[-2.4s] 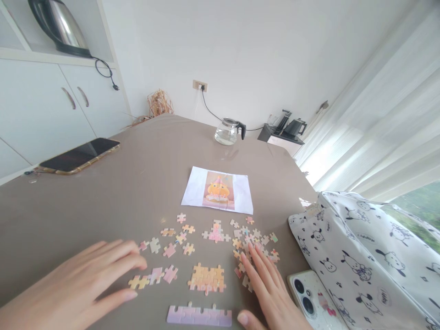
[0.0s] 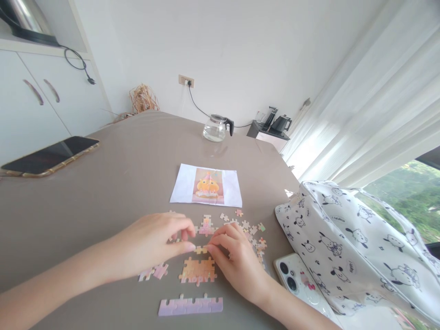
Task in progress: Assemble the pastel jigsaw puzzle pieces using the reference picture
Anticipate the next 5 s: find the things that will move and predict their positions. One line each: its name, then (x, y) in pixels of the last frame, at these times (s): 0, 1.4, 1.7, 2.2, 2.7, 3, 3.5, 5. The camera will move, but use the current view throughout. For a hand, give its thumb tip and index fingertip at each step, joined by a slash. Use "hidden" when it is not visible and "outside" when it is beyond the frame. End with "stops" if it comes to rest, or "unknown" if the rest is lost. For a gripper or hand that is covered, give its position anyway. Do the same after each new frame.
pale yellow puzzle piece: (200, 249) hidden (164, 255) (163, 253) (162, 255) hidden hidden hidden
yellow-orange puzzle piece: (226, 235) (226, 235) (226, 235) (223, 240) (220, 244) (203, 256) (203, 253) (200, 257)
right hand: (211, 245)/(207, 254) (234, 236)/(233, 239) (233, 238)/(232, 239) (231, 238)/(230, 240) (228, 242)/(228, 248) (212, 252)/(212, 254) (212, 248)/(208, 252) (209, 258)/(205, 264)

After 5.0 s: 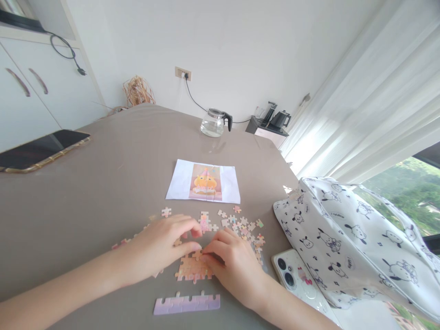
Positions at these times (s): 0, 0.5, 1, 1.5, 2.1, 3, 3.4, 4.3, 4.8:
left hand: (198, 241)/(195, 243) (173, 290)/(184, 272) (174, 318)/(178, 280) (173, 315)/(176, 280) (173, 324)/(176, 282) (172, 317)/(185, 273) (170, 324)/(180, 282) unknown
right hand: (207, 254)/(203, 261) (209, 255)/(204, 259) (202, 267)/(207, 264) (204, 267)/(212, 270) (195, 278)/(202, 267) (200, 272)/(209, 269) (198, 274)/(212, 275) (217, 251)/(218, 257) (205, 285)/(219, 282)

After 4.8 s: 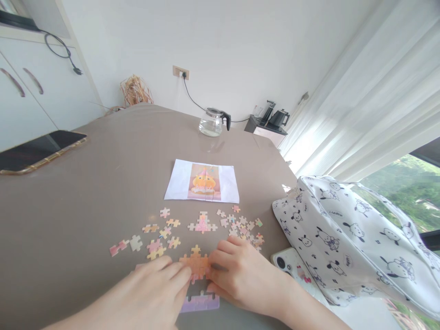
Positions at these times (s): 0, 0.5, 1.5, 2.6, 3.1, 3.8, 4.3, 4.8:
orange puzzle piece: hidden hidden (224, 246) (204, 251) stops
left hand: (179, 317)/(181, 292) (191, 275)/(193, 258) (185, 269)/(195, 260) (197, 313)/(199, 267) (192, 266)/(196, 269) (195, 268)/(201, 266) (191, 270)/(202, 269) (186, 269)/(199, 268)
right hand: (205, 285)/(219, 281) (215, 268)/(222, 276) (233, 245)/(233, 250) (212, 248)/(212, 252) (212, 250)/(209, 251) (211, 251)/(208, 253) (209, 251)/(207, 257) (209, 271)/(210, 272)

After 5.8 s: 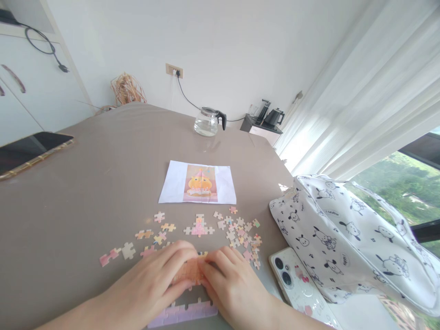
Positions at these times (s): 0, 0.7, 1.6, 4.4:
right hand: (204, 275)/(199, 274) (233, 256)/(228, 256) (199, 296)/(195, 263) (204, 297)/(197, 277)

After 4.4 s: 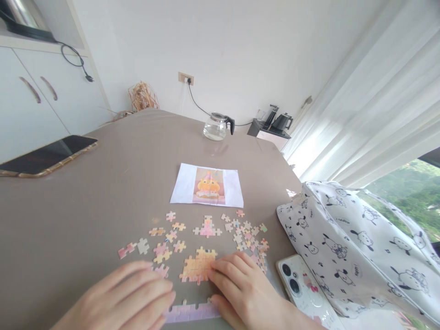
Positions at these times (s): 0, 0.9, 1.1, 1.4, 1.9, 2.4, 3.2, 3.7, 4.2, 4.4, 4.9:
yellow puzzle piece with a dark spot: (179, 226) (179, 226) (179, 226) (179, 226) (182, 228) (203, 243) (209, 246) (208, 247) (208, 244) stops
right hand: (212, 296)/(205, 276) (219, 288)/(210, 276) (218, 289)/(210, 277) (220, 288)/(211, 276) (221, 287)/(212, 277) (223, 283)/(213, 275) (224, 277)/(215, 271) (225, 274)/(215, 267) (225, 274)/(215, 268) (224, 275)/(215, 267) (223, 268)/(214, 259)

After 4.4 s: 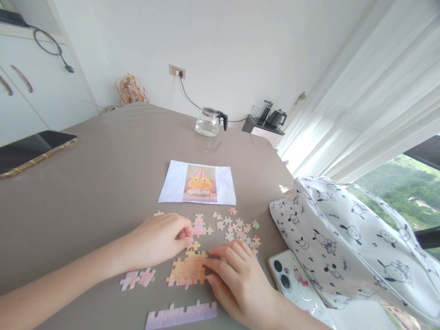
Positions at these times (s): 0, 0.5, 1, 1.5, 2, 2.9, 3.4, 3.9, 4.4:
yellow puzzle piece with a dark spot: (194, 246) (195, 244) (205, 244) (202, 242) (197, 241) (211, 240) stops
left hand: (187, 237)/(182, 245) (189, 234)/(182, 243) (197, 237)/(198, 242) (193, 323)/(200, 280) outside/(177, 289) outside/(181, 283) (161, 316)/(181, 282) unknown
right hand: (214, 275)/(204, 267) (213, 269)/(203, 260) (211, 239)/(204, 243) (209, 238)/(201, 241) (207, 238)/(194, 240) (221, 236)/(211, 240) (222, 237)/(211, 240) (222, 238)/(211, 238) (219, 243)/(207, 246)

